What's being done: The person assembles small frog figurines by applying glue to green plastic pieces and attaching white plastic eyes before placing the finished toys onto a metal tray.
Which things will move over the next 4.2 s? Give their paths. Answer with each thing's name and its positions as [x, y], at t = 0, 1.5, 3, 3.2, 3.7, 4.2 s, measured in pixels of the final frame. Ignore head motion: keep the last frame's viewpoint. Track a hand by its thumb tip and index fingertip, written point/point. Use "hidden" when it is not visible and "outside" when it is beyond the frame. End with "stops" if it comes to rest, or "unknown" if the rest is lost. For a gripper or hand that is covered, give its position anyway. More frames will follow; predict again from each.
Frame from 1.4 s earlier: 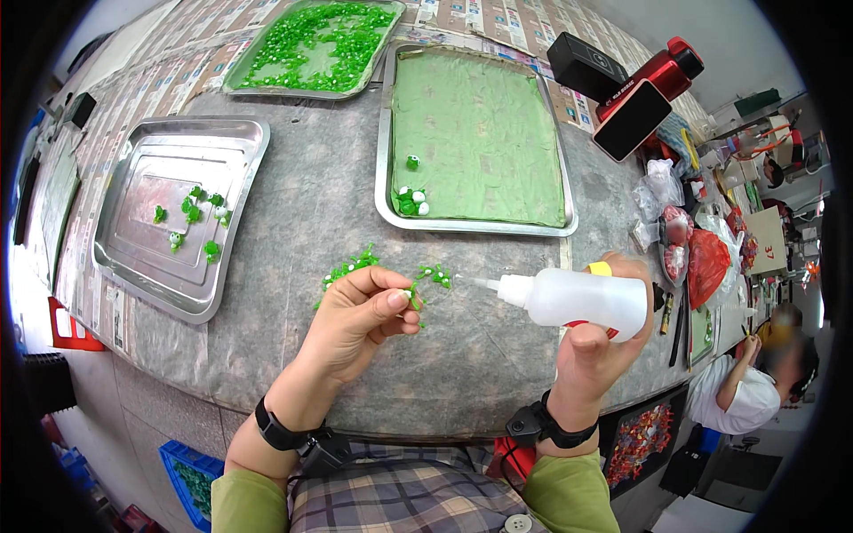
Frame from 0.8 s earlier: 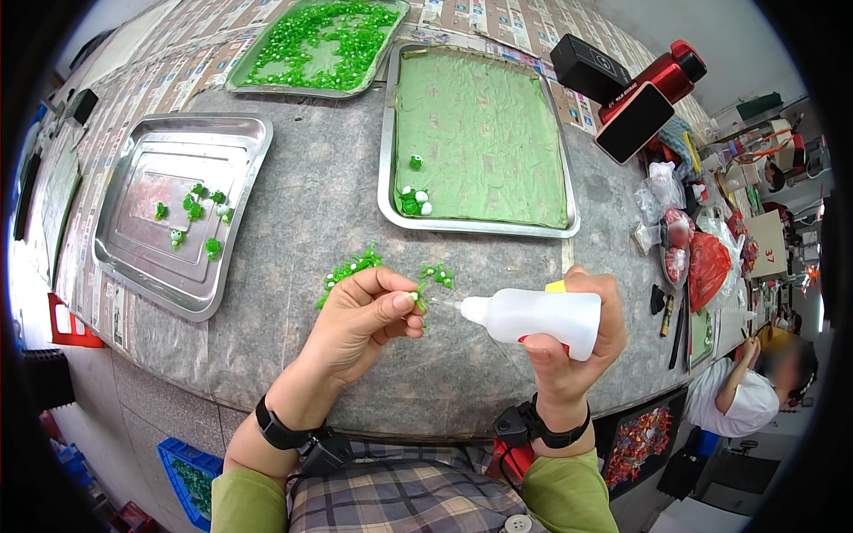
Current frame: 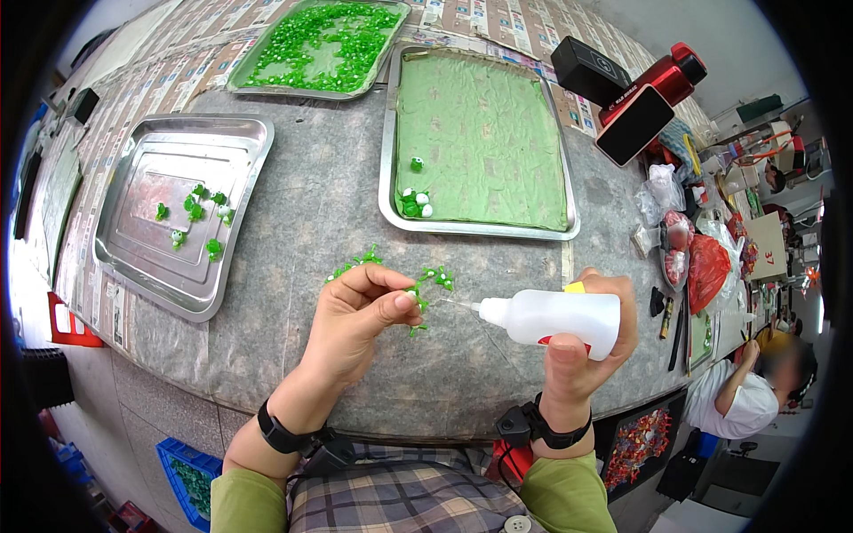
white plastic glue bottle: [557, 321] [613, 262] stops
green frog body piece: [417, 297] [406, 287] [423, 293] [425, 295] [429, 301] [440, 312]
green frog head with white eyes: [417, 165] [417, 165] [442, 293] [440, 296] [444, 300] [451, 309]
left hand: [407, 296]/[409, 289] [398, 286]/[401, 276] [410, 290]/[413, 286] [411, 292]/[414, 286] [422, 304]/[421, 295] [431, 319]/[428, 310]
right hand: [531, 347]/[574, 298] [588, 214]/[603, 193] [453, 295]/[441, 284] [451, 300]/[441, 283] [454, 312]/[451, 289] [458, 313]/[442, 292]

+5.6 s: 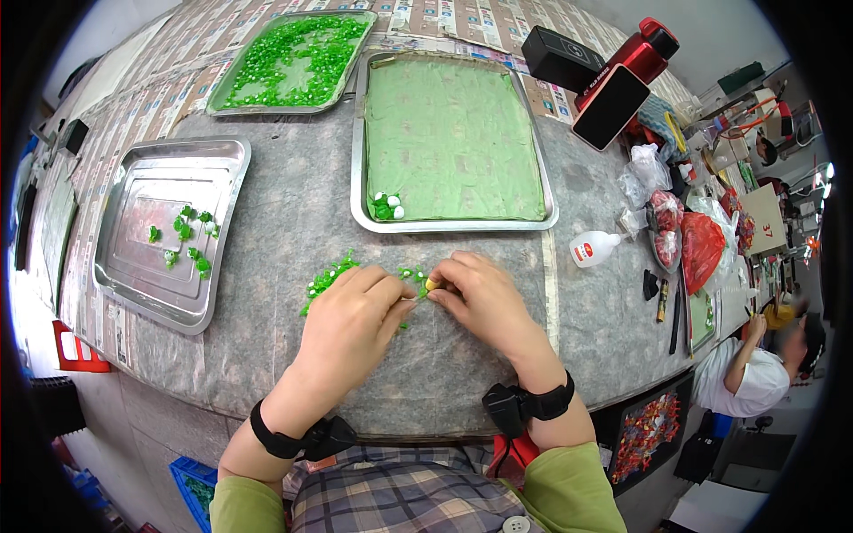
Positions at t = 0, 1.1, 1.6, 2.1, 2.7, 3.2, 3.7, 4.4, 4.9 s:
white plastic glue bottle: [594, 248] [599, 238] [515, 283] [488, 301] [498, 295] [503, 300] [486, 296] [601, 247] [589, 248]
green frog body piece: hidden [387, 293] [369, 293] [369, 293] [368, 293] [368, 290] [369, 286] [371, 282] [360, 280]
left hand: [406, 308]/[403, 296] [377, 288]/[383, 282] [370, 289]/[376, 286] unknown
right hand: [438, 294]/[445, 279] [586, 240]/[595, 223] [510, 320]/[544, 259] [460, 330]/[510, 276] [475, 321]/[525, 272] [485, 329]/[528, 276] [481, 313]/[521, 272] [597, 251]/[610, 235] [415, 194]/[424, 183]

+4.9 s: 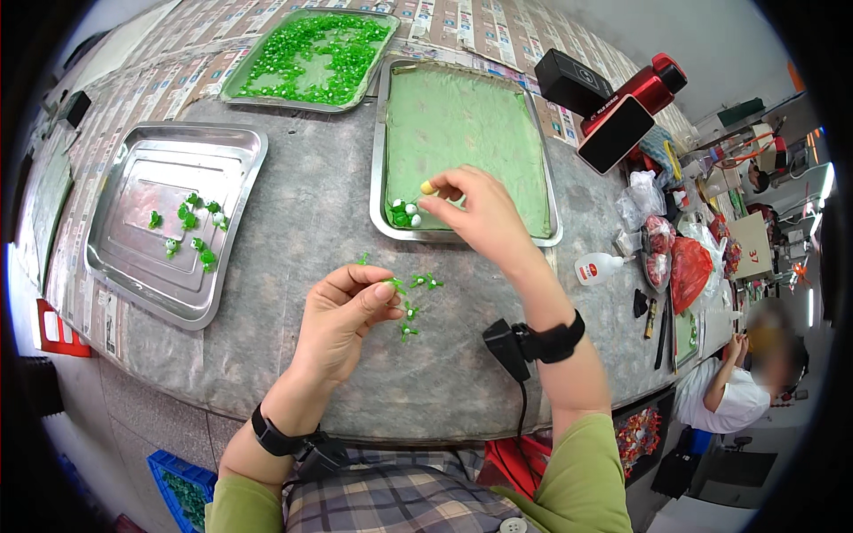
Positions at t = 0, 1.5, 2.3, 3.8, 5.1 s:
white plastic glue bottle: [597, 268] [597, 268] [597, 268] [597, 268] [516, 316]
green frog body piece: [397, 286] [417, 300] [417, 304] [211, 246] [211, 246]
green frog head with white eyes: [399, 207] [428, 299] [425, 301] [211, 242] [211, 242]
left hand: [382, 286]/[385, 275] [401, 299]/[401, 293] [406, 310]/[403, 302] [388, 294]/[386, 287] unknown
right hand: [433, 204]/[441, 194] [439, 310]/[436, 288] [436, 301]/[421, 288] [576, 268]/[594, 253] [482, 351]/[536, 292]

